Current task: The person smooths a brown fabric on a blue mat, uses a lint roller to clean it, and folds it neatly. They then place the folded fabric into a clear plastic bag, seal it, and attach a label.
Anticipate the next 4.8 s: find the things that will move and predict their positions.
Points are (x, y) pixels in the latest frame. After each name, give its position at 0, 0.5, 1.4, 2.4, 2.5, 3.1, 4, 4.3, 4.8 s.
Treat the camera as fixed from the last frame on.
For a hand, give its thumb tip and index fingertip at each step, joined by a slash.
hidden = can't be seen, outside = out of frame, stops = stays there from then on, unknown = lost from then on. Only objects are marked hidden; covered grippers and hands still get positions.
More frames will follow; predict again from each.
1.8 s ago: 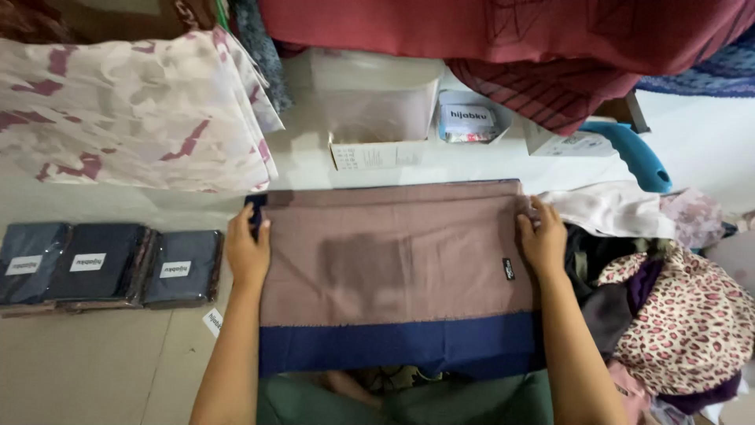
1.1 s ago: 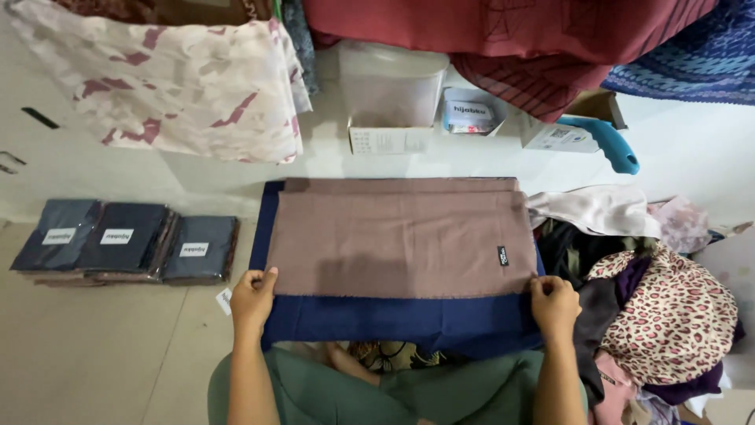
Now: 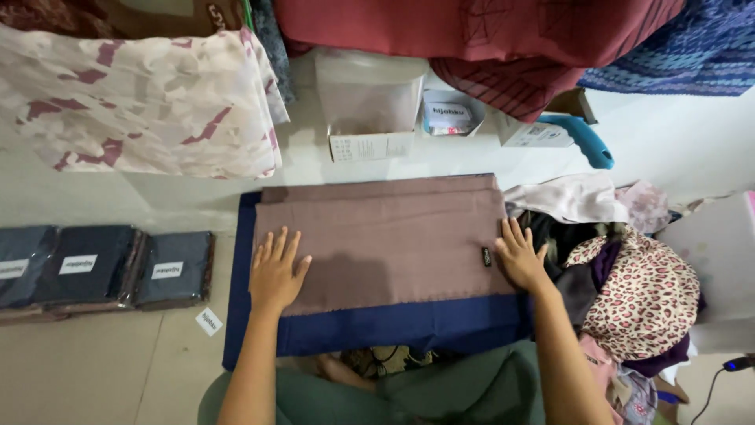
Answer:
blue lint roller: (578, 132) (566, 123) (282, 219) (341, 208) (352, 231) (390, 226) (431, 229) (426, 209) (485, 274)
left hand: (308, 261)/(298, 234) (314, 263)/(296, 234) (275, 278)/(264, 257) (277, 277)/(263, 256) (278, 276)/(263, 255) (316, 255)/(302, 232) stops
right hand: (497, 240)/(503, 219) (566, 138)/(573, 111) (289, 235)/(284, 217) (344, 230)/(344, 208) (357, 257)/(356, 235) (391, 255)/(396, 231) (434, 259)/(437, 234) (430, 237)/(433, 213) (488, 310)/(493, 284)

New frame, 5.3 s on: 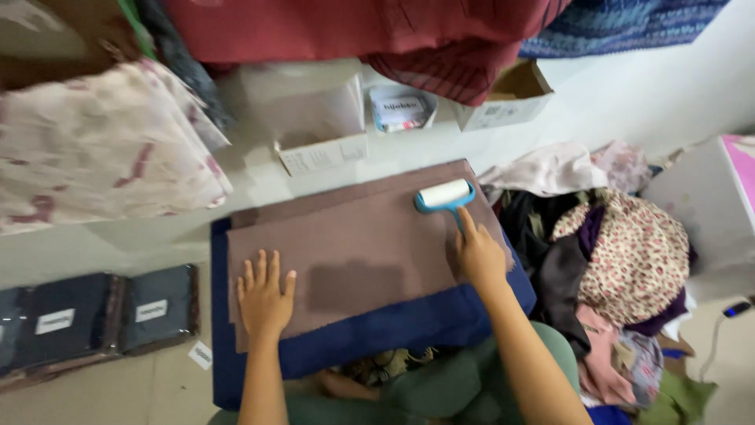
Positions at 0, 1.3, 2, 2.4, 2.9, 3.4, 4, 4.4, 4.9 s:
blue lint roller: (452, 207) (528, 143) (543, 103) stops
left hand: (292, 275)/(275, 254) (290, 276)/(271, 254) (278, 308)/(277, 295) (251, 347)/(253, 341) (239, 281)/(239, 286) (232, 249)/(221, 254) (245, 231)/(233, 237) (242, 227)/(234, 236) (229, 337)/(219, 331)
right hand: (459, 230)/(460, 208) (551, 176)/(553, 146) (591, 157)/(584, 140) (497, 278)/(489, 263) (481, 226)/(481, 222) (483, 193)/(483, 192) (460, 179)/(461, 177) (461, 177)/(457, 176) (515, 257)/(511, 254)

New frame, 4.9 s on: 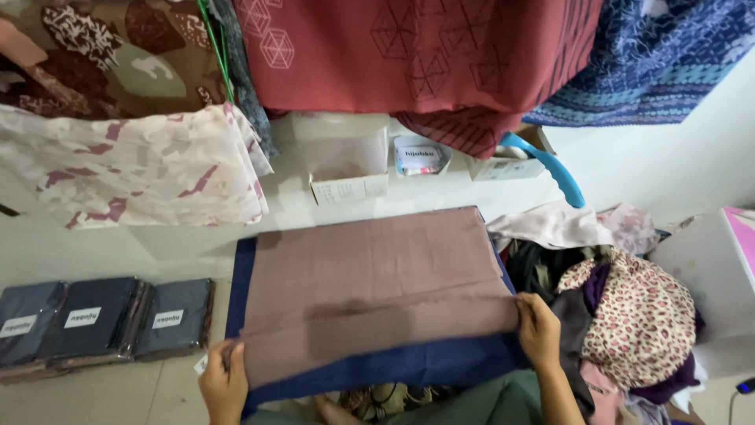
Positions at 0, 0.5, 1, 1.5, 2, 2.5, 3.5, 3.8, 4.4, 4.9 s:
brown fabric: (375, 289) (383, 345) (384, 323) (379, 305) (373, 297) (388, 290) (373, 293) (372, 290) (384, 324) (379, 367)
left hand: (239, 349)/(230, 343) (187, 409)/(183, 404) (241, 332)/(236, 342) (264, 239)/(252, 245) (265, 243)/(257, 244) (262, 247)/(242, 240) (259, 248)/(237, 237) (254, 242)/(246, 256) (217, 294)/(209, 291) (140, 364)/(123, 366)
right hand: (519, 302)/(516, 300) (593, 361)/(583, 356) (528, 292)/(526, 295) (476, 217)/(478, 217) (475, 213)/(480, 215) (479, 215)/(488, 219) (473, 217)/(476, 214) (481, 211)/(481, 213) (541, 252)/(539, 255) (608, 299)/(604, 300)

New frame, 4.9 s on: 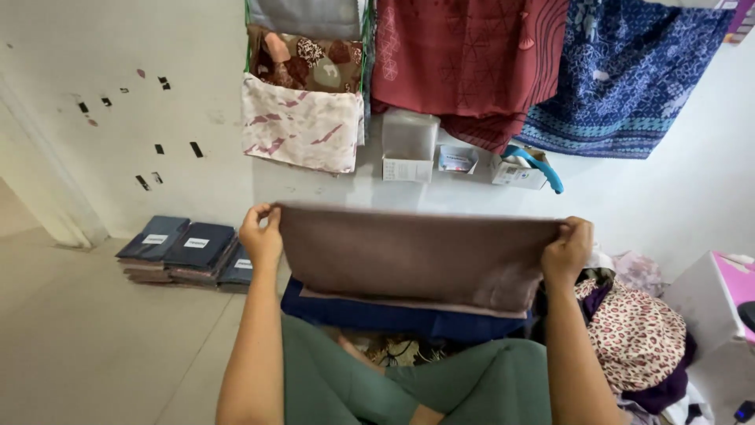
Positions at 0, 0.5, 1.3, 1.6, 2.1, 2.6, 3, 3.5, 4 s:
brown fabric: (410, 257) (420, 260) (418, 280) (416, 270) (414, 266) (417, 275) (421, 267) stops
left hand: (277, 210)/(270, 207) (259, 218)/(254, 221) (313, 200)/(312, 200) (328, 202)/(326, 202) (344, 212)/(333, 202) (351, 231)/(347, 219) (401, 255)/(398, 240) (313, 302)/(305, 311) (312, 299)/(310, 302)
right hand: (569, 226)/(565, 224) (584, 238)/(584, 239) (542, 219)/(543, 219) (513, 212)/(514, 214) (492, 213)/(500, 213) (496, 240)/(503, 228) (432, 259)/(433, 244) (531, 326)/(535, 337) (538, 311)/(538, 318)

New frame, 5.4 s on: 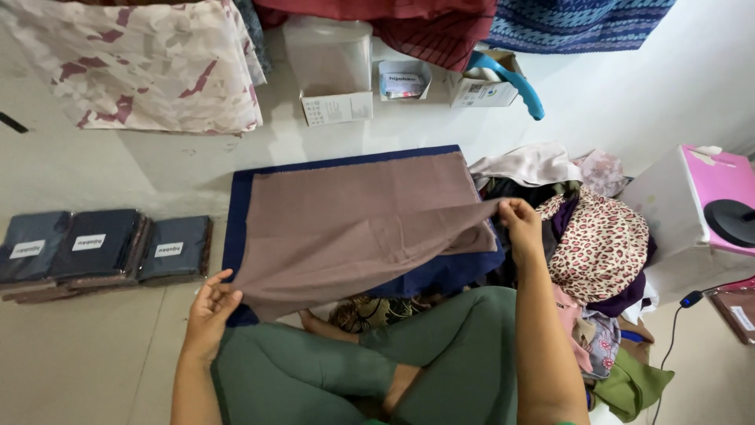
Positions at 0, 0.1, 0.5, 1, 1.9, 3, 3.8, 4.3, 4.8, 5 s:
brown fabric: (363, 230) (362, 230) (360, 228) (357, 230) (366, 245) (380, 284) (377, 281) (378, 281) (381, 287) (378, 292)
left hand: (239, 295)/(231, 271) (233, 282)/(226, 263) (236, 277)/(228, 265) (235, 284)/(225, 274) (206, 333)/(192, 315) (242, 410)/(242, 409) (225, 410)/(222, 396) (224, 415)/(226, 398) (243, 424)/(242, 420) (295, 373)/(285, 360)
right hand: (502, 204)/(501, 204) (500, 192)/(499, 194) (481, 208)/(483, 202) (465, 212)/(472, 213) (549, 285)/(546, 277) (549, 360)/(542, 351) (548, 365)/(542, 351) (551, 367)/(548, 364) (543, 357)/(536, 350) (469, 341)/(466, 322)

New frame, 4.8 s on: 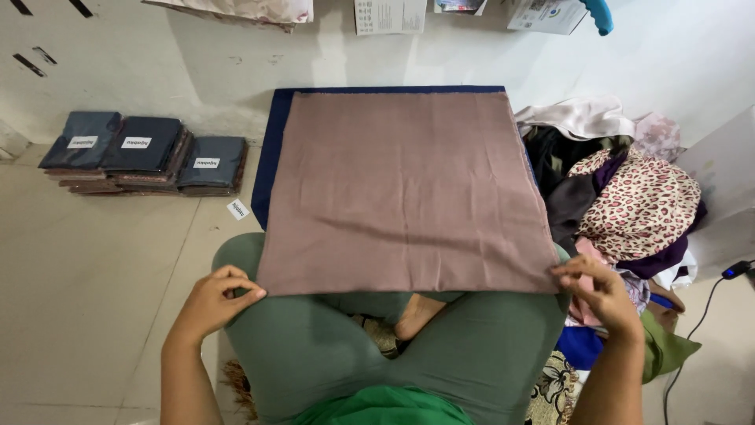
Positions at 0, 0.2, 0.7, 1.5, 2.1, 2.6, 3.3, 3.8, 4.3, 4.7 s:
blue lint roller: (598, 12) (598, 12) (598, 12) (598, 12) (598, 12) (598, 12) (598, 12) outside (379, 160) (300, 118)
left hand: (263, 295)/(262, 294) (317, 250)/(308, 242) (362, 286)/(362, 286) (315, 294)/(318, 277) (241, 270)/(260, 268) (293, 253)/(291, 256) (304, 188)/(298, 175) (304, 187)/(288, 169) (290, 175)/(276, 165) (293, 174)/(281, 179)
right hand: (563, 282)/(556, 275) (490, 246)/(490, 230) (413, 304)/(417, 298) (475, 280)/(470, 271) (556, 255)/(548, 251) (517, 236)/(512, 228) (546, 121)/(548, 122) (600, 5)/outside (398, 174)/(388, 155) (313, 128)/(307, 113)

